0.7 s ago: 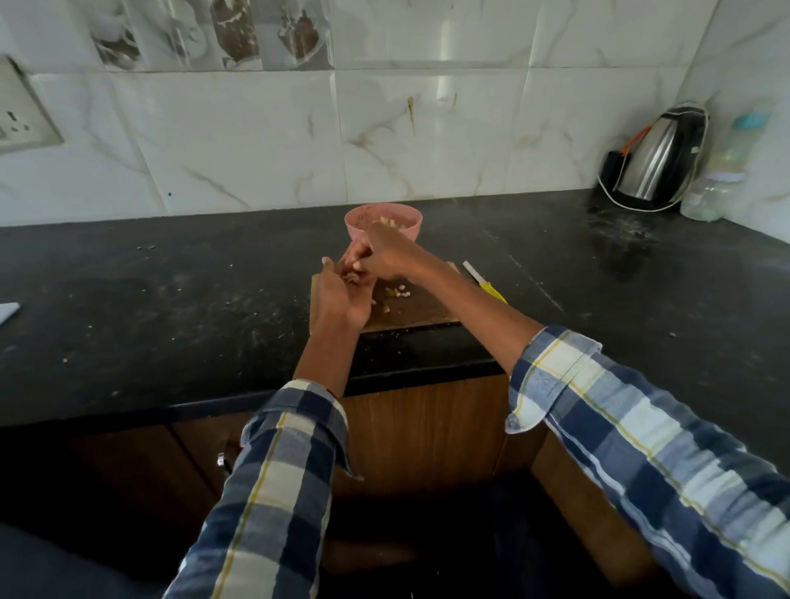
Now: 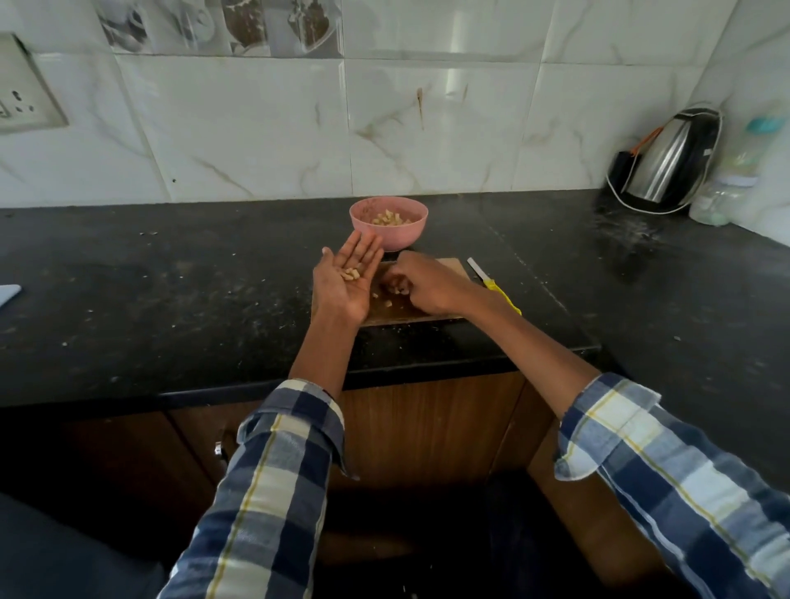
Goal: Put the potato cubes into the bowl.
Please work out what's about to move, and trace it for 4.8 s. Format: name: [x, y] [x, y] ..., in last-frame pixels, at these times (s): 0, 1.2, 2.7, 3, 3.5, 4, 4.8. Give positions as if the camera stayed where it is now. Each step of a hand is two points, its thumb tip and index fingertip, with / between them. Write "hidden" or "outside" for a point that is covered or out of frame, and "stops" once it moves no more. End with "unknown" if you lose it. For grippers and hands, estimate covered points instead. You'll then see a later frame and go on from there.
handful of small potato cubes: [351, 274] [354, 271] [348, 271] [349, 272] [333, 271] [325, 286] [367, 286]
left hand: [330, 249]/[367, 238] [331, 248]/[374, 243] [330, 251]/[366, 238] [336, 250]/[368, 239] [322, 243]/[354, 235] [312, 259]/[345, 247] [345, 262]/[378, 255]
right hand: [410, 289]/[396, 295] [390, 270]/[394, 265] [404, 288]/[378, 295] [399, 297]/[386, 289] [379, 320]/[373, 307] [377, 328]/[372, 310] [391, 258]/[393, 251]

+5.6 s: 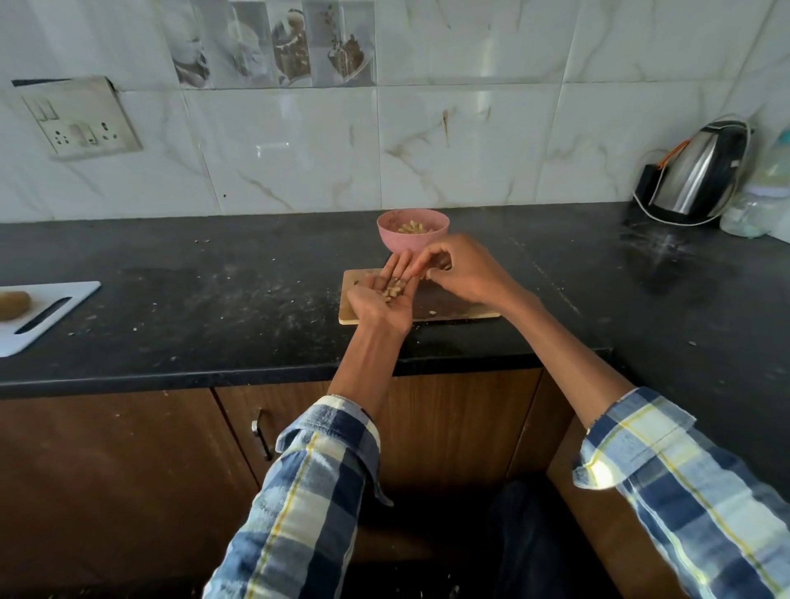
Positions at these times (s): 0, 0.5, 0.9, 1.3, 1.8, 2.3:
handful of small potato cubes: [394, 290] [388, 295] [394, 295] [403, 211] [405, 214] hidden
left hand: [375, 280]/[404, 260] [369, 284]/[397, 268] [369, 284]/[400, 271] [384, 193]/[415, 192] [384, 139]/[410, 173] [386, 123]/[405, 172]
right hand: [429, 274]/[415, 275] [433, 325]/[426, 307] [445, 300]/[442, 297] [426, 201]/[414, 196] [395, 208]/[401, 179] [395, 229]/[398, 195]

